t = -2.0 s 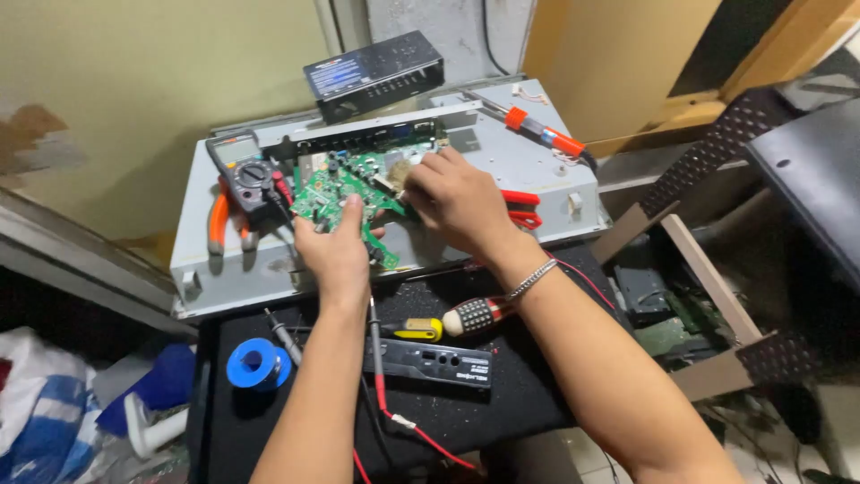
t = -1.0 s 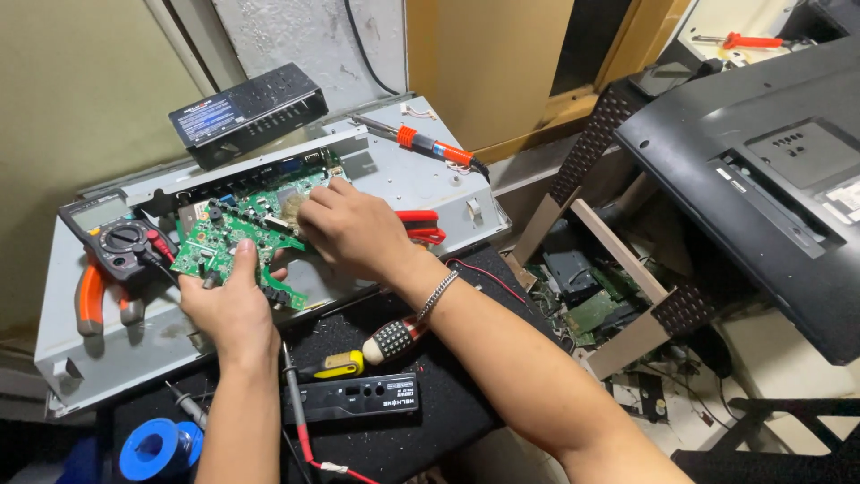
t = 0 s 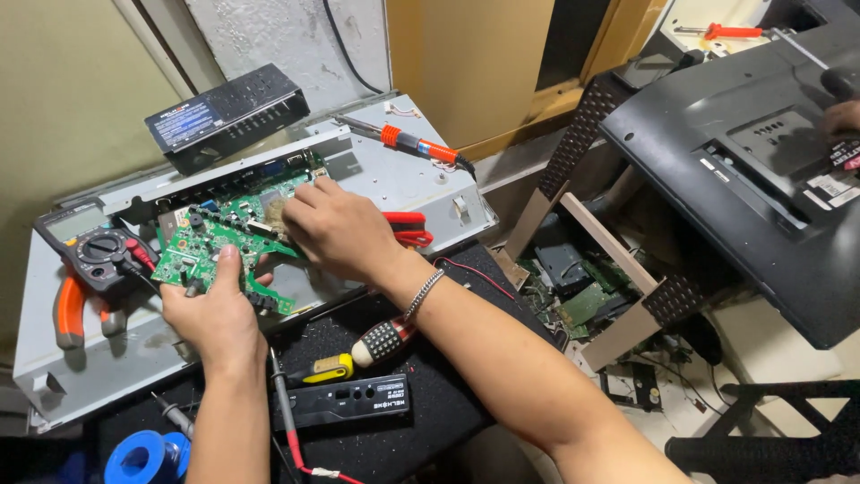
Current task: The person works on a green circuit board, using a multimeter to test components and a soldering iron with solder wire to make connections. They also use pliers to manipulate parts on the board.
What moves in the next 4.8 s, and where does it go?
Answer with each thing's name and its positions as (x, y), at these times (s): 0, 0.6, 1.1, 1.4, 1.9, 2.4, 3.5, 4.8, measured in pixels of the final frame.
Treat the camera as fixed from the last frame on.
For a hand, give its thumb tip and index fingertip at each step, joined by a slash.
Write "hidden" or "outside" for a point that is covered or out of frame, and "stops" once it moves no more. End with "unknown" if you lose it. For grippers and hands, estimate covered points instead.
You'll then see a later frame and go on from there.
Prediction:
green circuit board: (218, 251) (218, 251) (219, 251) (219, 252) (218, 251) (220, 252) (218, 255) (211, 220)
orange-handled paintbrush: (304, 226) (303, 227) (305, 225) (304, 229) (304, 225) (310, 228) (306, 229) (335, 284)
red utility knife: (398, 218) (398, 218) (398, 218) (398, 218) (398, 218) (398, 218) (398, 218) (311, 194)
left hand: (229, 251)/(196, 258) (230, 249)/(196, 258) (230, 249)/(197, 257) (233, 249)/(201, 252) (236, 247)/(206, 253) (234, 248)/(213, 256) (233, 247)/(215, 251) (234, 240)/(213, 218)
right hand: (284, 225)/(296, 221) (278, 229)/(295, 223) (284, 222)/(296, 220) (284, 227)/(294, 222) (285, 227)/(295, 223) (290, 221)/(298, 222) (291, 234)/(297, 233) (277, 209)/(287, 187)

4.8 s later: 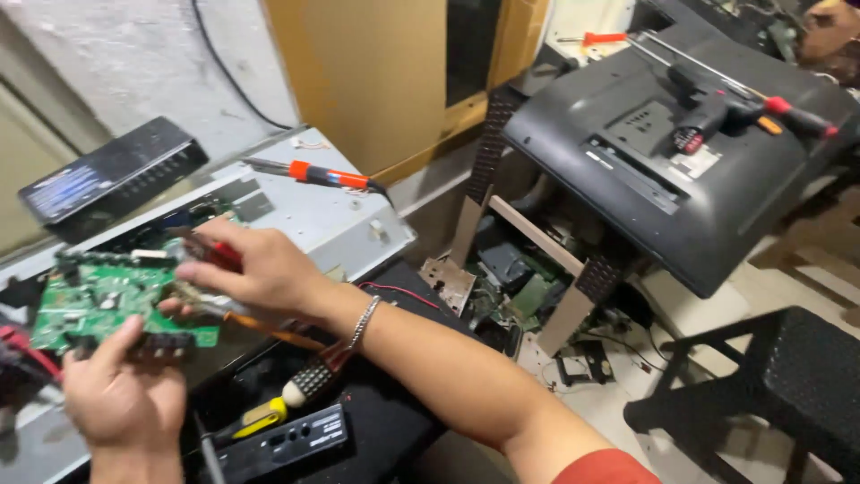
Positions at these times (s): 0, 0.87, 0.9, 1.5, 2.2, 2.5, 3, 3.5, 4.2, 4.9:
green circuit board: (114, 301) (80, 322) (79, 320) (85, 311) (73, 309) (76, 307) (145, 308) (75, 303) (101, 294) (95, 291)
red utility knife: (222, 254) (218, 293) (218, 292) (229, 292) (247, 292) (251, 293) (255, 282) (263, 286) (273, 292) (265, 293)
left hand: (144, 316)/(116, 299) (139, 321)/(142, 331) (141, 320)/(145, 324) (148, 313)/(134, 326) (151, 313)/(134, 317) (169, 313)/(139, 320) (158, 317)/(145, 312) (186, 312)/(148, 301) stops
right hand: (183, 277)/(194, 253) (176, 320)/(192, 308) (177, 319)/(191, 308) (189, 294)/(172, 271) (193, 298)/(207, 291) (196, 299)/(214, 291) (204, 289)/(215, 280) (196, 292)/(196, 278) (200, 290)/(204, 281) (201, 287)/(202, 284)

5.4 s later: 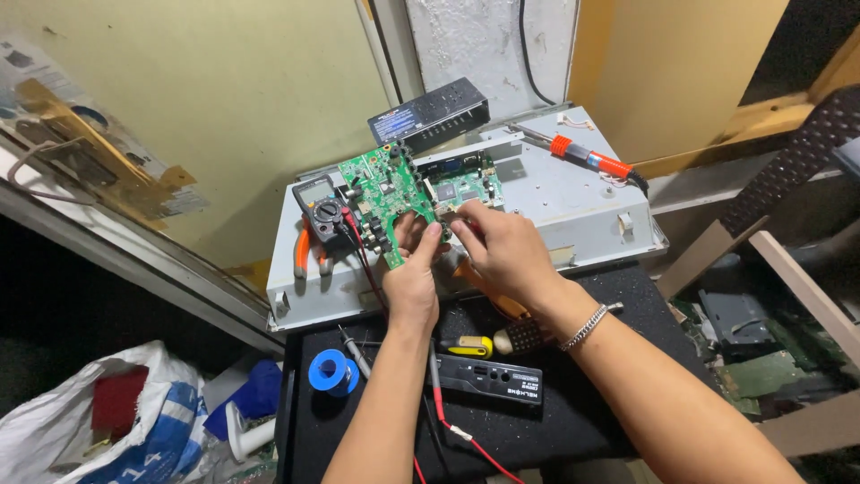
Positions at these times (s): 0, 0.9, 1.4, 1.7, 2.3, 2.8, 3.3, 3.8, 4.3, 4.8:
green circuit board: (386, 191) (386, 194) (384, 194) (386, 193) (387, 193) (391, 198) (398, 199) (403, 203) (415, 204) (420, 202)
red utility knife: (494, 245) (492, 247) (491, 249) (491, 248) (493, 247) (494, 255) (496, 255) (498, 256) (511, 265) (514, 262)
left hand: (438, 229)/(413, 212) (438, 229)/(415, 214) (436, 229)/(414, 213) (441, 240)/(420, 227) (444, 241)/(425, 227) (433, 228)/(422, 217) (446, 238)/(427, 229) (446, 230)/(431, 220) (445, 232)/(437, 223) (449, 236)/(441, 226)
right hand: (457, 225)/(457, 221) (456, 231)/(457, 227) (453, 232)/(452, 228) (453, 229)/(453, 226) (453, 228)/(454, 227) (459, 227)/(453, 219) (463, 220)/(463, 218) (462, 226)/(465, 227) (468, 228)/(470, 229) (468, 227)/(474, 228)

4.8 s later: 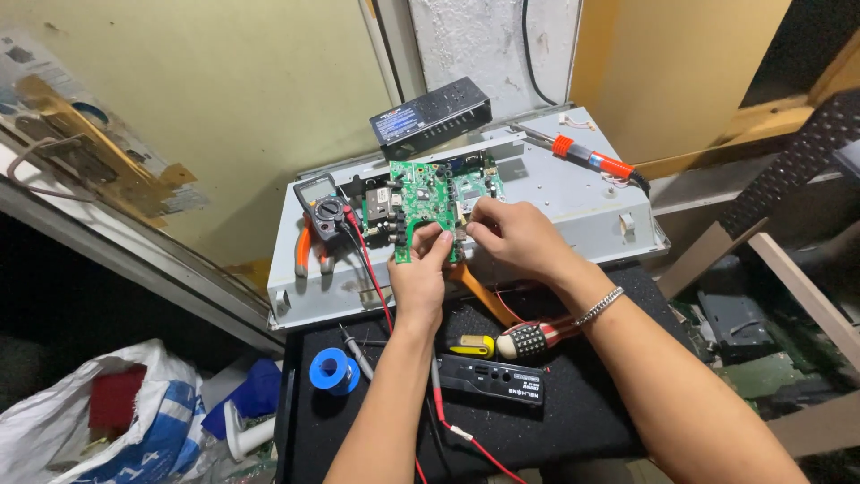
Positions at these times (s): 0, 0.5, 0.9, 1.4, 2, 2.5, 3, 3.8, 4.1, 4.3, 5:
left hand: (451, 235)/(443, 225) (449, 236)/(442, 229) (447, 237)/(442, 229) (449, 237)/(443, 230) (447, 234)/(442, 227) (443, 231)/(440, 226) (434, 225)/(434, 225) (445, 229)/(442, 226) stops

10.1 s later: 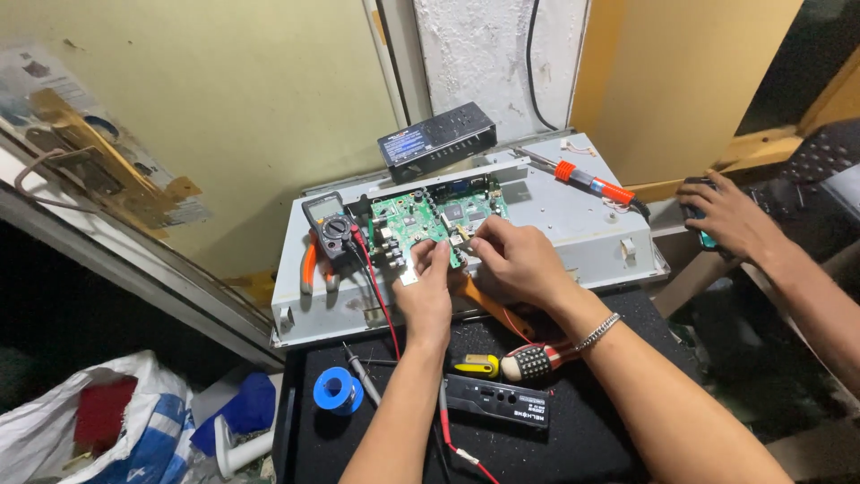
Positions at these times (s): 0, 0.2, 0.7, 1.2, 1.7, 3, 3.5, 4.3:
green circuit board: (410, 229) (410, 225) (402, 212) (401, 216) (402, 215) (406, 213) (405, 209) (440, 211)
left hand: (443, 246)/(434, 243) (457, 244)/(439, 237) (453, 246)/(442, 240) (452, 246)/(441, 243) (453, 246)/(442, 243) (453, 248)/(443, 243) (454, 246)/(445, 243) (504, 278)/(485, 226)
right hand: (476, 242)/(478, 241) (477, 236)/(478, 234) (479, 233)/(476, 230) (470, 242)/(472, 243) (472, 241)/(474, 243) (472, 242)/(475, 243) (470, 243)/(472, 242) (509, 205)/(500, 203)

